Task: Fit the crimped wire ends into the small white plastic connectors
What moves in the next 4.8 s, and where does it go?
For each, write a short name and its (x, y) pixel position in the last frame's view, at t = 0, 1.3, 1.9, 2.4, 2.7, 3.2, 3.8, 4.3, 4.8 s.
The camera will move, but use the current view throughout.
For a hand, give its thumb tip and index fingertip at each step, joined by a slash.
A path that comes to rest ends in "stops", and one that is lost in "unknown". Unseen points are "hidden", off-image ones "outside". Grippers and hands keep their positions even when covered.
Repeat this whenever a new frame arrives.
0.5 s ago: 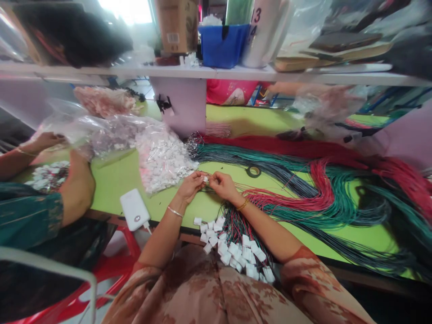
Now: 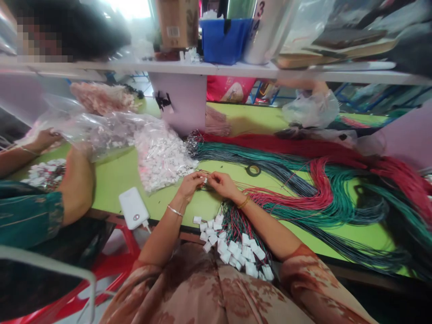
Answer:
small white plastic connector: (205, 180) (205, 179) (208, 180) (205, 185) (206, 183) (206, 179) (209, 181) (206, 178) (199, 202)
left hand: (206, 180)/(205, 178) (206, 176)/(205, 175) (210, 178)/(206, 178) (208, 183)/(206, 183) (209, 181)/(206, 182) (208, 178)/(205, 177) (211, 179)/(210, 180) (213, 180)/(212, 180) (212, 187)/(212, 192)
right hand: (211, 178)/(211, 182) (215, 180)/(215, 181) (212, 181)/(213, 184) (217, 179)/(218, 180) (215, 176)/(215, 178) (213, 177)/(215, 181) (211, 181)/(215, 185) (215, 176)/(216, 180) (206, 190)/(206, 190)

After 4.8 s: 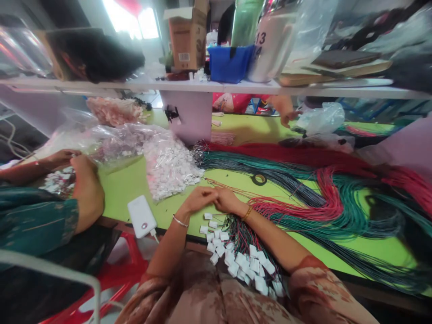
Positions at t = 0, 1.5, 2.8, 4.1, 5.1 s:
small white plastic connector: hidden (211, 185) (207, 195) (212, 189) (212, 193)
left hand: (219, 196)/(219, 200) (212, 183)/(212, 183) (210, 193)/(210, 194) (215, 188)/(214, 187) (216, 190)/(215, 190)
right hand: (213, 199)/(212, 198) (218, 188)/(220, 192) (221, 190)/(221, 191) (218, 193)/(217, 195) (217, 183)/(219, 184)

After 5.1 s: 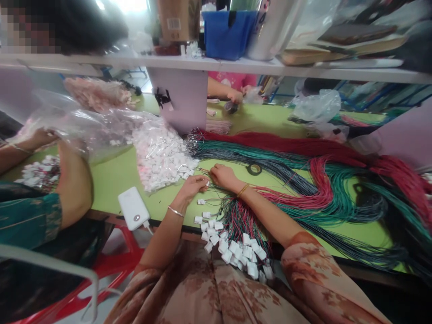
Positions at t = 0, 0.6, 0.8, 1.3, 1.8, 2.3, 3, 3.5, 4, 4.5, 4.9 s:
small white plastic connector: (207, 184) (208, 182) (208, 180) (208, 180) (210, 182) (230, 225) (215, 216) stops
small white plastic connector: hidden hidden hidden hidden hidden hidden (191, 173) (200, 176) (203, 179) (201, 186) (202, 182)
left hand: (211, 181)/(209, 181) (210, 180)/(210, 178) (208, 178)/(207, 177) (209, 178)/(208, 178) (212, 179)/(209, 180) (226, 226)/(231, 218) (188, 180)/(192, 175) (202, 174)/(198, 174) (206, 176)/(200, 178) (203, 184)/(200, 183) (203, 180)/(200, 180)
right hand: (211, 173)/(214, 174) (217, 171)/(217, 173) (216, 177)/(217, 178) (216, 183)/(217, 183) (214, 183)/(216, 186) (209, 190)/(208, 192) (206, 180)/(205, 182) (209, 182)/(210, 183) (209, 182)/(209, 185) (216, 181)/(215, 181) (213, 176)/(212, 176)

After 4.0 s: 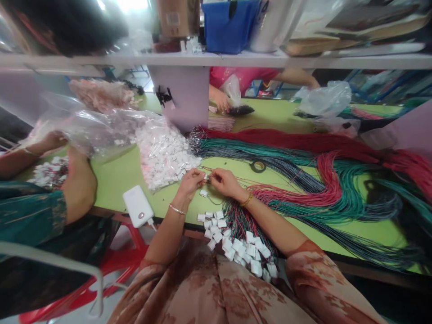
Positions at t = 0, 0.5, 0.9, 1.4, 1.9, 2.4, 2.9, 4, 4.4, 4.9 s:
right hand: (211, 180)/(211, 183) (218, 178)/(218, 179) (215, 173)/(214, 174) (208, 171)/(209, 172) (213, 178)/(214, 179) (212, 180)/(211, 182) (217, 171)/(217, 172) (213, 173)/(214, 177) (211, 177)/(214, 180) (211, 177)/(215, 182)

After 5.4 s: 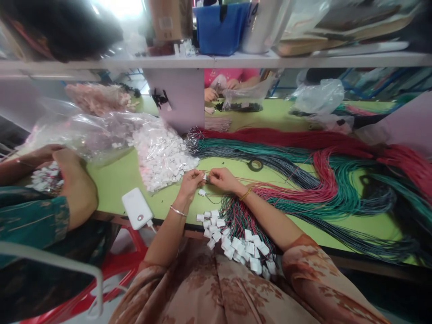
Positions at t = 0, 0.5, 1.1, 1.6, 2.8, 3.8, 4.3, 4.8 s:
small white plastic connector: hidden hidden (193, 169) (195, 171) (204, 176) (202, 177) (203, 175) (207, 176)
left hand: (206, 174)/(202, 176) (232, 218)/(235, 213) (192, 176)/(194, 170) (194, 169)/(193, 167) (205, 171)/(203, 173) (204, 173)/(203, 175) (203, 172)/(203, 173) (208, 172)/(208, 173)

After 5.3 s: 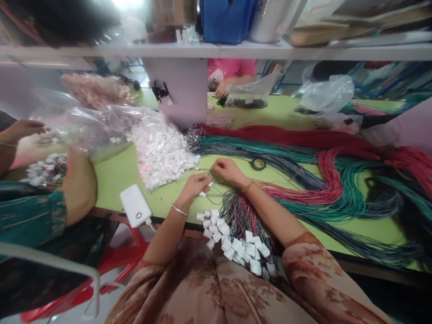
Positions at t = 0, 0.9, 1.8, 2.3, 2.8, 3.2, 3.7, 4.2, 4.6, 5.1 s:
small white plastic connector: (210, 184) (208, 181) (206, 175) (208, 176) hidden hidden hidden hidden hidden hidden
small white plastic connector: hidden hidden hidden hidden hidden (189, 167) (193, 166) (202, 172) (206, 175) (203, 181)
left hand: (214, 179)/(210, 183) (211, 176)/(210, 177) (209, 172)/(208, 172) (209, 172)/(209, 174) (228, 214)/(232, 209) (188, 172)/(192, 170) (196, 170)/(196, 165) (203, 170)/(201, 169) (208, 173)/(202, 174) (206, 179)/(202, 180)
right hand: (213, 168)/(213, 172) (210, 160)/(209, 162) (215, 176)/(216, 177) (212, 177)/(214, 180) (210, 182)/(210, 184) (210, 179)/(210, 179) (208, 174)/(208, 176) (210, 175)/(211, 178) (209, 177)/(210, 180) (216, 176)/(216, 178)

